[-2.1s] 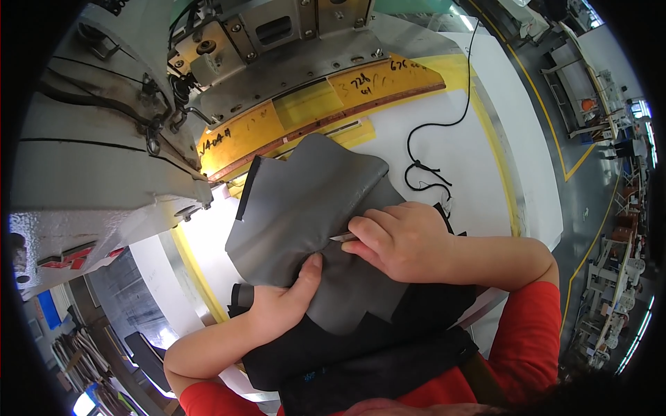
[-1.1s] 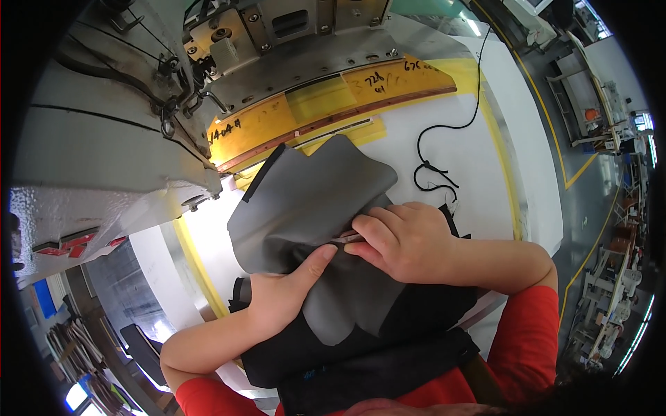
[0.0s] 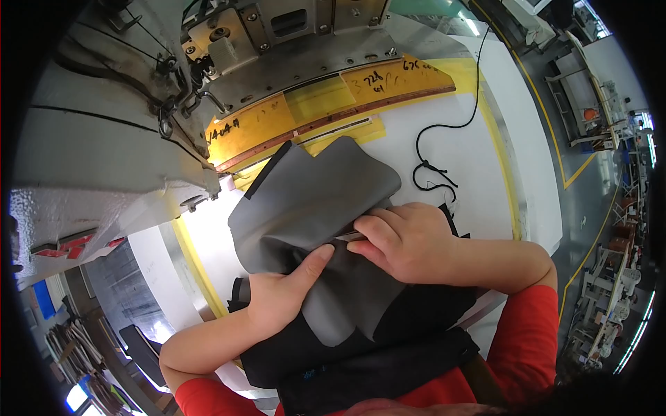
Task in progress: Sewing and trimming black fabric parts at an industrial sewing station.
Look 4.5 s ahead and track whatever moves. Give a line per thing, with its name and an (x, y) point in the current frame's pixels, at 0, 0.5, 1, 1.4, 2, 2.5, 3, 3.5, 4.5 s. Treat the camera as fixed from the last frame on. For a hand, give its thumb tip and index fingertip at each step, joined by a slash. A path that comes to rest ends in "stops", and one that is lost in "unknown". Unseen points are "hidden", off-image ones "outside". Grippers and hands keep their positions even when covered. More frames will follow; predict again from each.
metal thread snips: (351, 237) (356, 232) (351, 234) (356, 234) (393, 215) (377, 228) (348, 234) (344, 237) (356, 231)
gray and black fabric panel: (307, 192) (305, 190) (305, 194) (307, 191) (284, 217) (314, 230) (320, 224) stops
gray and black fabric panel: (354, 291) (352, 288) (353, 288) (355, 289) (336, 291) (349, 287) stops
left hand: (326, 247)/(314, 225) (317, 244)/(307, 220) (324, 248)/(312, 226) (326, 248)/(313, 225) (253, 292)/(228, 250) (327, 249)/(321, 236) (331, 248)/(326, 241) (332, 251)/(325, 247) (322, 250)/(327, 239)
right hand: (354, 246)/(363, 223) (358, 242)/(373, 221) (357, 245)/(361, 218) (359, 244)/(363, 217) (375, 214)/(372, 203) (356, 239)/(361, 211) (350, 243)/(363, 221) (349, 243)/(360, 224) (356, 243)/(371, 223)

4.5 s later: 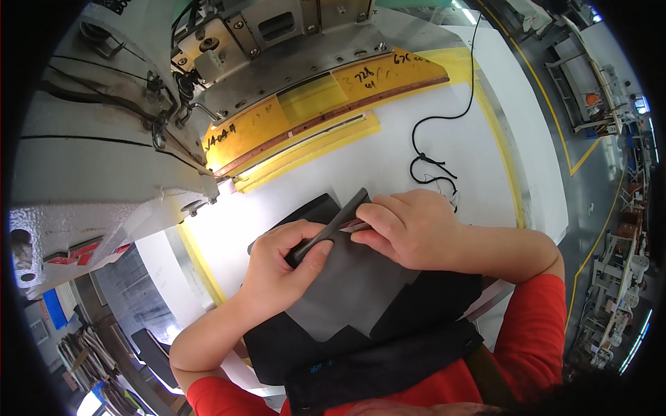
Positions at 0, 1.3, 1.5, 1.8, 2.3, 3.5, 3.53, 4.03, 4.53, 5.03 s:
metal thread snips: (356, 227) (382, 204) (380, 214) (376, 237) (350, 227) (355, 221) (356, 221) (351, 229) (348, 231) (357, 225)
left hand: (324, 247)/(328, 236) (320, 251)/(330, 236) (321, 250)/(328, 235) (321, 242)/(327, 227) (322, 246)/(330, 232) (318, 250)/(334, 224) (318, 251)/(334, 224) (325, 247)/(332, 234) (324, 249)/(332, 234) (324, 250)/(336, 230)
right hand: (356, 239)/(370, 219) (362, 222)/(365, 192) (357, 226)/(369, 209) (364, 245)/(372, 214) (352, 236)/(365, 215) (356, 231)/(369, 209) (356, 231)/(370, 209) (357, 238)/(362, 214) (354, 240)/(359, 218) (360, 235)/(366, 213)

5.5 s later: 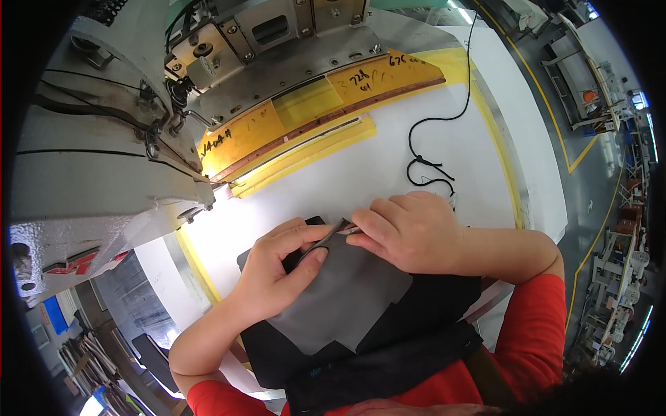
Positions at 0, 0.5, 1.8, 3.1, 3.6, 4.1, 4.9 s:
metal thread snips: (351, 229) (346, 227) (350, 233) (351, 237) (350, 240) (348, 244) (354, 245)
left hand: (319, 254)/(332, 230) (317, 251)/(325, 234) (322, 255)/(330, 236) stops
right hand: (355, 238)/(366, 217) (353, 239)/(359, 218) (356, 241)/(367, 221) (355, 249)/(362, 226) (355, 253)/(359, 229) stops

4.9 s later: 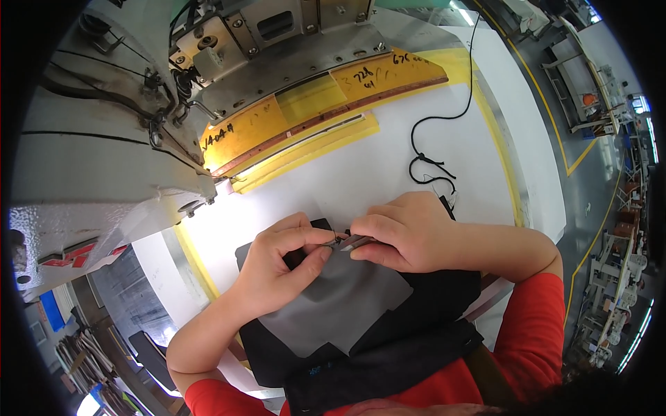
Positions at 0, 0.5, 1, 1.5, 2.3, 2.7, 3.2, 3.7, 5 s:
metal thread snips: (357, 242) (352, 237) (378, 232) (370, 233) (373, 257) (371, 260) (371, 251) (362, 258) (357, 259)
gray and black fabric panel: (319, 225) (320, 225) (315, 220) (303, 240) (301, 255) (238, 276) (236, 278) (247, 253) (296, 309)
gray and black fabric panel: (335, 300) (335, 300) (336, 294) (339, 291) (348, 313) (348, 315) (347, 306) (347, 307) (372, 305)
left hand: (320, 254)/(336, 237) (322, 254)/(335, 239) (319, 246)/(328, 231) (329, 247)/(323, 215) (332, 257)/(327, 247) (328, 260)/(322, 253) (317, 251)/(311, 248) (324, 253)/(322, 247) (319, 238)/(315, 234)
right hand: (356, 253)/(359, 230) (356, 250)/(361, 227) (359, 248)/(364, 223) (349, 240)/(348, 222) (365, 257)/(361, 247) (360, 266)/(364, 254) (364, 261)/(353, 247) (359, 262)/(357, 251) (362, 267)/(356, 237)

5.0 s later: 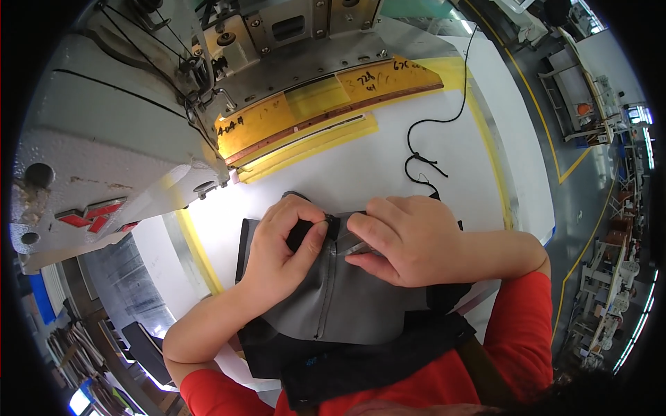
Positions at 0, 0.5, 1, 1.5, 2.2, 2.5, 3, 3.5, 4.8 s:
metal thread snips: (357, 248) (344, 218) (342, 213) (342, 216) (358, 223) (368, 245) (443, 104) (377, 193) (434, 217)
gray and black fabric panel: (297, 296) (298, 296) (298, 298) (297, 302) (297, 303) (292, 241) (243, 248) (290, 244) (218, 231)
gray and black fabric panel: (369, 293) (370, 286) (370, 286) (372, 287) (371, 284) (328, 293) (390, 178) (400, 218) (382, 206)
left hand: (320, 228)/(317, 224) (322, 227)/(317, 224) (322, 226)/(318, 224) (326, 233)/(322, 227) (325, 234)/(322, 231) (287, 212)/(283, 209) (224, 301)/(198, 320) (250, 228)/(239, 222) (305, 219)/(312, 197)
right hand: (361, 256)/(357, 225) (354, 232)/(358, 210) (354, 227)/(356, 203) (351, 227)/(356, 208) (353, 231)/(351, 215) (356, 253)/(356, 242) (417, 90)/(422, 103) (373, 184)/(357, 168) (401, 190)/(402, 198)

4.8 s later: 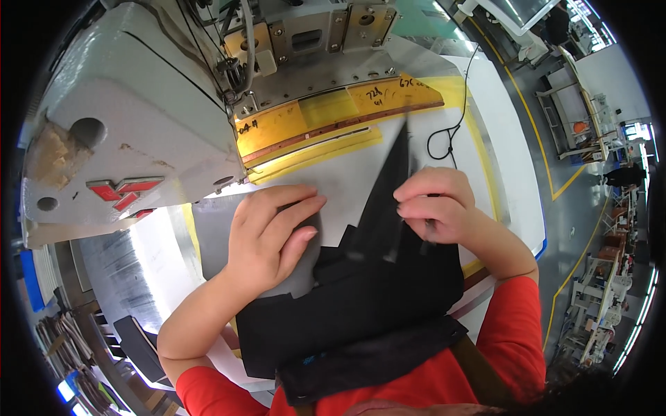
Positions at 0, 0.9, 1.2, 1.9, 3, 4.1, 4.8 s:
metal thread snips: (430, 225) (371, 213) (369, 182) (369, 208) (389, 169) (353, 217) (338, 221)
gray and black fabric panel: (383, 213) (361, 270) (362, 269) (362, 269) (365, 271) (336, 283) (338, 284)
left hand: (310, 223)/(319, 203) (328, 224)/(316, 213) (325, 224)/(311, 217) (325, 228)/(310, 222) (323, 227)/(308, 220) (338, 231)/(325, 215) (338, 234)/(323, 220)
right hand: (400, 200)/(401, 206) (363, 215)/(362, 206) (370, 193)/(366, 181) (364, 215)/(367, 205) (371, 177)/(366, 184) (341, 221)/(338, 206) (322, 212)/(326, 205)

